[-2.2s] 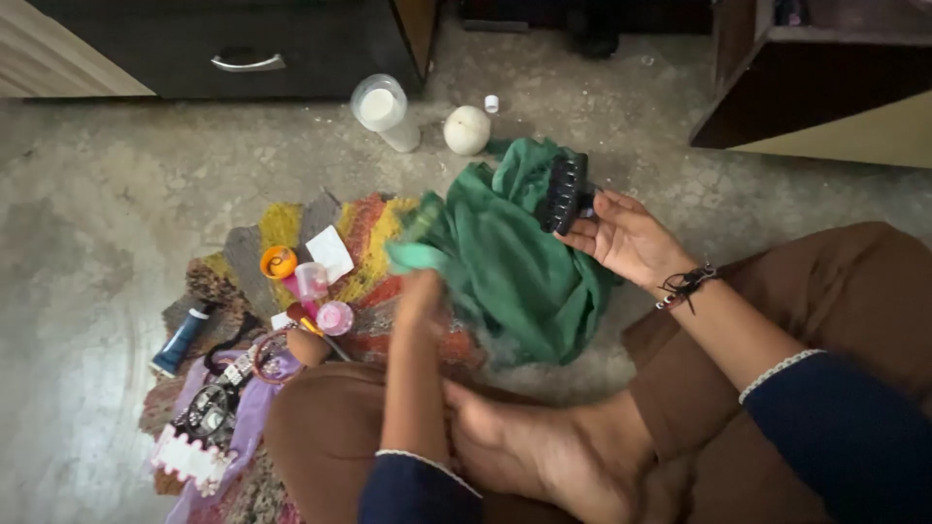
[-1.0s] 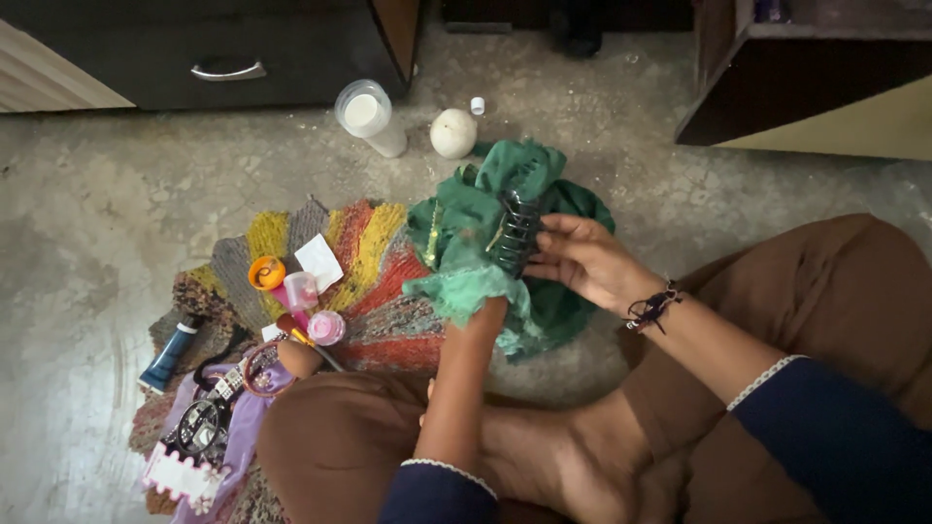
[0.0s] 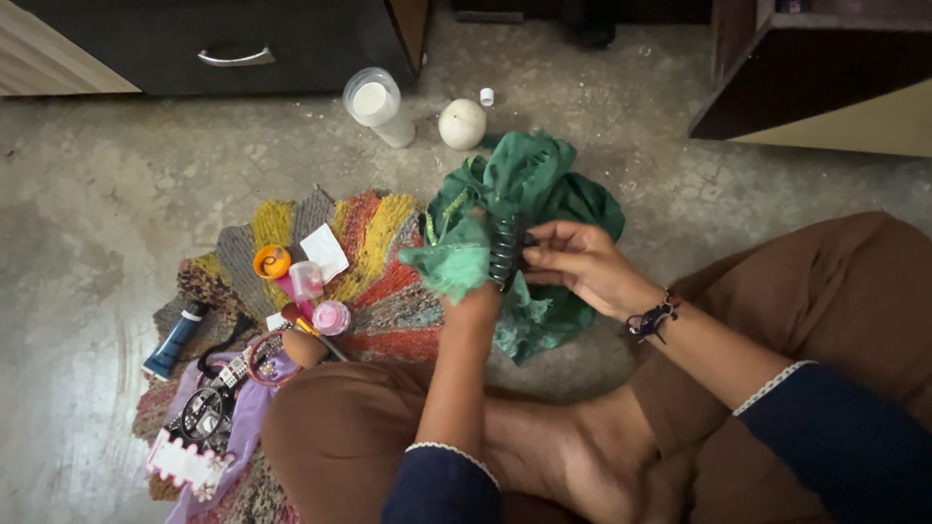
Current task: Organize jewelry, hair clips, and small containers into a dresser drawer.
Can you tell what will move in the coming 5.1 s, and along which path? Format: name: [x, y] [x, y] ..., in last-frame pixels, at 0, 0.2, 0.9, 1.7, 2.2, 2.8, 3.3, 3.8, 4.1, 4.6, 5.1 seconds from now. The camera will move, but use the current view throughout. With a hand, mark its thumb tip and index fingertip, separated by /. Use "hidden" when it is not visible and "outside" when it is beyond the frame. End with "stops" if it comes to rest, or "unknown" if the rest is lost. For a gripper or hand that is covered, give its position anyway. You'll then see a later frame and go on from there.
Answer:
black claw hair clip: [505, 249] [515, 238] [507, 244] [520, 229] [516, 246] [506, 250] [508, 246] [564, 193] [577, 206] [556, 222] [568, 235]
green frayed cloth: [513, 240] [514, 240] [519, 238] [517, 243] [521, 244] [520, 244] [520, 247] [458, 253] [479, 242] [485, 239] [487, 238]
left hand: [488, 244]/[481, 213] [495, 235]/[495, 207] [497, 269]/[493, 261] [491, 255]/[495, 247] [493, 264]/[488, 252] [498, 277]/[490, 258] [481, 272]/[475, 269] [355, 255]/[384, 233] [457, 240]/[473, 225] [512, 261]/[506, 239] [535, 266]/[536, 260]
right hand: [537, 252]/[525, 240] [545, 240]/[533, 231] [536, 252]/[524, 243] [550, 233]/[537, 228] [544, 250]/[531, 249] [535, 255]/[522, 251] [528, 249]/[522, 238] [596, 203]/[573, 199] [603, 215]/[572, 198] [584, 238]/[559, 214] [584, 254]/[570, 225]

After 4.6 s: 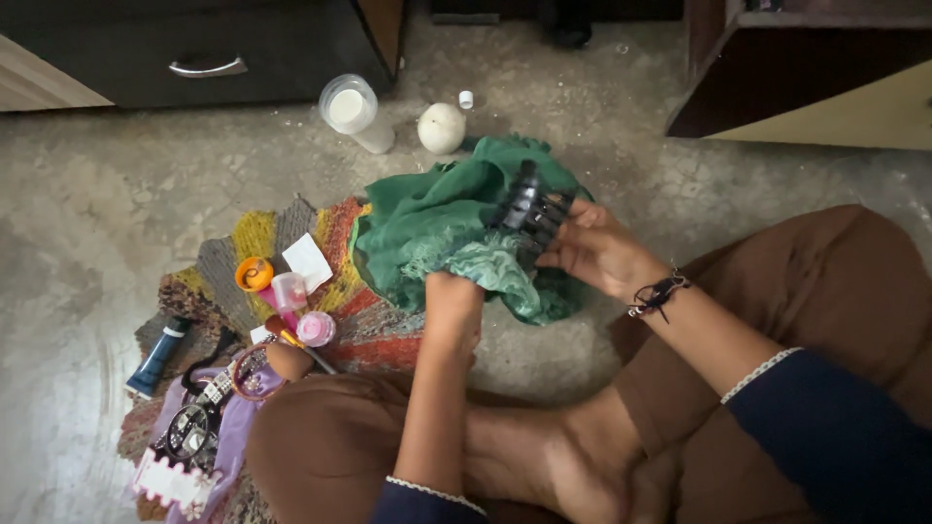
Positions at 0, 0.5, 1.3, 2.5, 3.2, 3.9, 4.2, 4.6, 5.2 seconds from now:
black claw hair clip: [532, 211] [545, 224] [538, 192] [507, 198] [544, 191] [522, 222] [511, 228] [505, 244] [508, 245]
left hand: [490, 251]/[484, 230] [514, 256]/[515, 250] [471, 268]/[476, 264] [485, 249]/[480, 228] [473, 250]/[470, 232] [482, 262]/[468, 241] [478, 263]/[474, 246] [486, 273]/[477, 241] [490, 270]/[490, 245]
right hand: [560, 226]/[535, 203] [561, 242]/[547, 214] [563, 215]/[542, 191] [535, 224]/[517, 213] [566, 208]/[548, 204] [545, 229]/[529, 221] [536, 242]/[525, 238] [535, 246]/[524, 235] [532, 249]/[521, 250]

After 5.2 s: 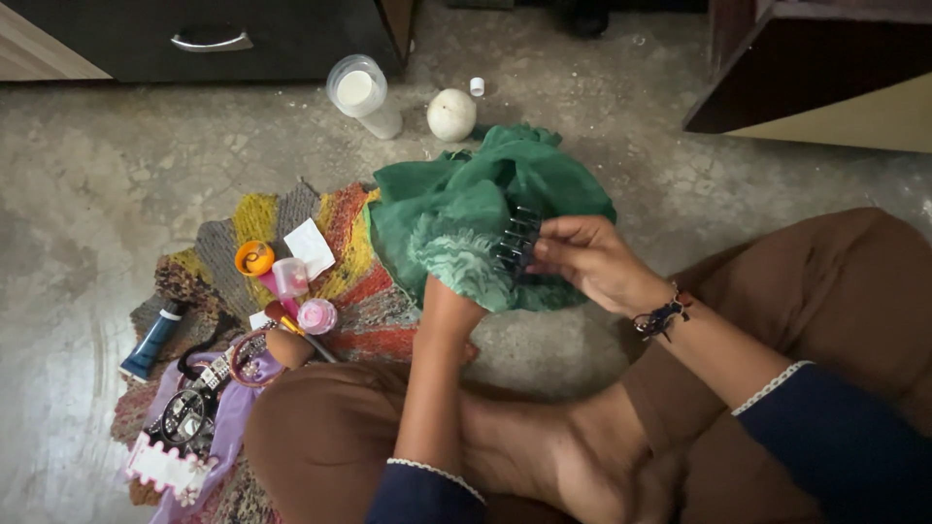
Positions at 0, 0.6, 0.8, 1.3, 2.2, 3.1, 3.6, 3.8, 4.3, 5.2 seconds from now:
black claw hair clip: [517, 240] [507, 247] [513, 239] [516, 232] [558, 197] [527, 236] [512, 252] [515, 239] [518, 237] [495, 270]
left hand: [498, 265]/[498, 239] [499, 256]/[494, 243] [505, 263]/[505, 252] [494, 259]/[493, 249] [462, 256]/[466, 242] [508, 238]/[514, 223] [509, 242]/[512, 227] [508, 237]/[504, 213] [442, 266]/[448, 253] [469, 246]/[466, 228]
right hand: [542, 245]/[530, 246] [536, 249]/[522, 232] [542, 241]/[525, 226] [541, 237]/[521, 230] [580, 211]/[559, 201] [549, 255]/[534, 228] [540, 267]/[526, 252] [543, 252]/[528, 242] [546, 252]/[528, 230] [520, 283]/[515, 251]

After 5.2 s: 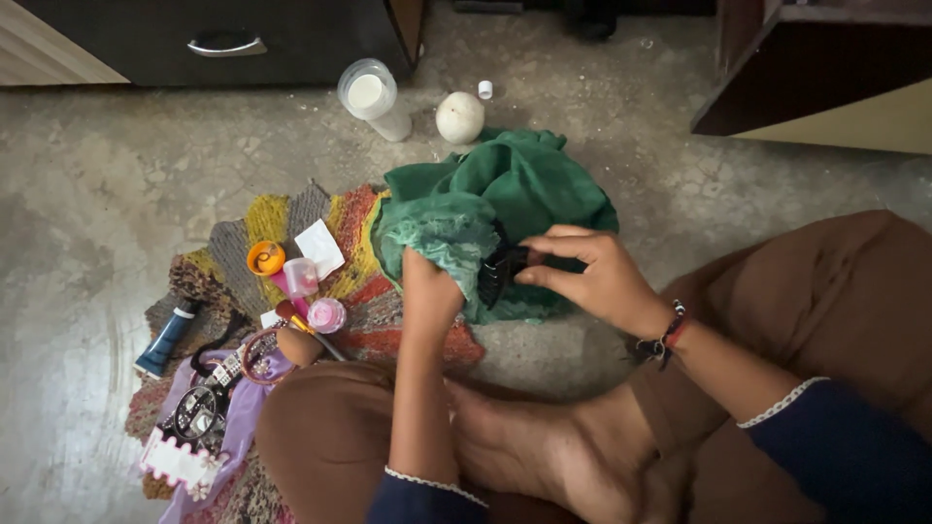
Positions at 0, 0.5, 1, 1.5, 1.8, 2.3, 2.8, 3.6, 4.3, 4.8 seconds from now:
black claw hair clip: [499, 266] [501, 268] [502, 266] [504, 262] [503, 270] [524, 245] [542, 224] [518, 240] [515, 233] [514, 249]
left hand: [474, 243]/[471, 225] [465, 231]/[469, 216] [474, 236]/[470, 217] [481, 226]/[476, 211] [480, 232]/[483, 215] [414, 227]/[432, 206] [498, 259]/[493, 219] [492, 237]/[480, 210] [480, 238]/[472, 218] [491, 259]/[477, 232]
right hand: [525, 279]/[520, 248] [527, 280]/[525, 245] [525, 278]/[523, 244] [533, 260]/[521, 236] [534, 262]/[520, 237] [549, 254]/[534, 232] [561, 241]/[544, 215] [544, 256]/[531, 231] [540, 259]/[529, 248] [538, 262]/[526, 253]

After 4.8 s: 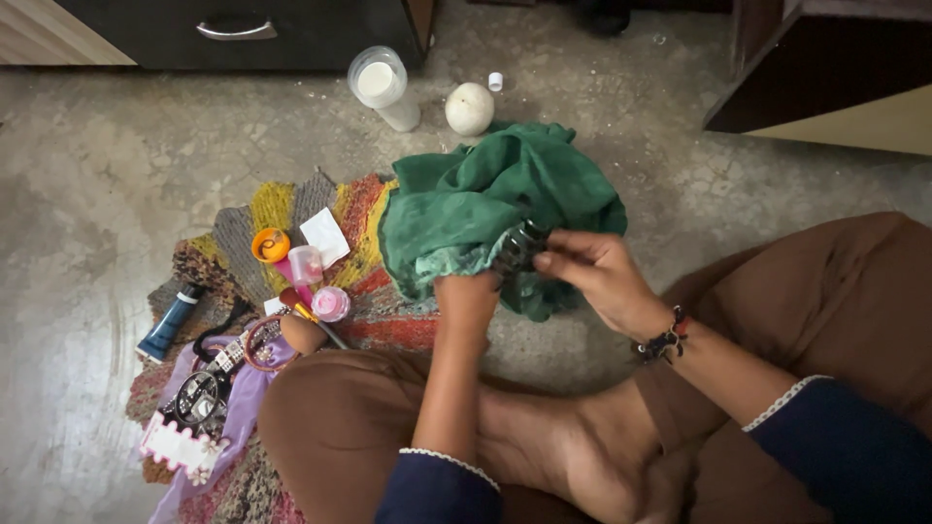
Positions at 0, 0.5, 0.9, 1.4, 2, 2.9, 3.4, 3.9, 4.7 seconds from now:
black claw hair clip: [520, 247] [515, 247] [519, 254] [520, 246] [536, 220] [542, 203] [567, 178] [543, 215] [707, 108]
green frayed cloth: [497, 213] [498, 214] [499, 214] [498, 216] [500, 217] [464, 226] [476, 227] [462, 210] [462, 210]
left hand: [495, 257]/[483, 229] [499, 242]/[497, 228] [502, 252]/[501, 239] [500, 247]/[497, 233] [462, 255]/[476, 249] [344, 237]/[359, 215] [400, 256]/[389, 249] [361, 237]/[355, 210] [648, 169]/[639, 77]
right hand: [545, 261]/[532, 252] [539, 261]/[525, 240] [544, 259]/[531, 234] [546, 257]/[534, 234] [562, 238]/[541, 218] [574, 222]/[558, 210] [581, 208]/[591, 156] [572, 236]/[566, 194] [676, 161]/[699, 75]

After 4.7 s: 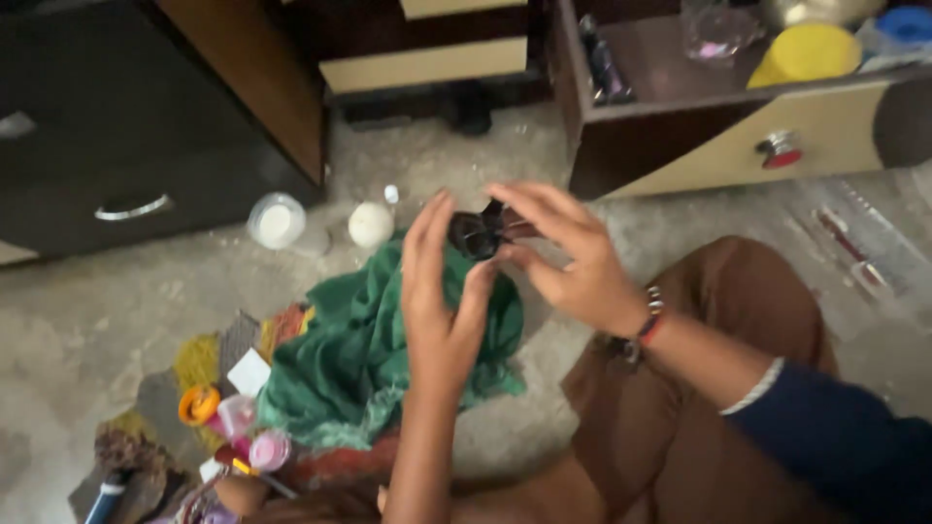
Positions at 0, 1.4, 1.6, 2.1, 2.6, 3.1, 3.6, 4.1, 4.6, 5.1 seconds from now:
black claw hair clip: [479, 231] [572, 69] [572, 59] [573, 63] [574, 45] [573, 27] stops
green frayed cloth: [382, 346] [382, 346] [382, 346] [382, 346] [382, 346] [382, 346] [382, 346] [382, 346] [382, 346] [359, 299]
left hand: [486, 263]/[449, 202] [566, 100]/[560, 56] [564, 97]/[558, 56] [565, 96]/[541, 37] [547, 86]/[528, 31] [542, 81]/[517, 44] [522, 86]/[499, 53] [518, 51]/[498, 14] [376, 259]/[327, 213] [379, 308]/[365, 271]
right hand: [509, 251]/[495, 191] [582, 76]/[589, 62] [581, 72]/[589, 58] [583, 73]/[581, 69] [547, 88]/[580, 79] [570, 127]/[581, 107] [569, 125]/[581, 93] [530, 14]/[549, 9] [399, 137]/[399, 118] [420, 297]/[336, 258]

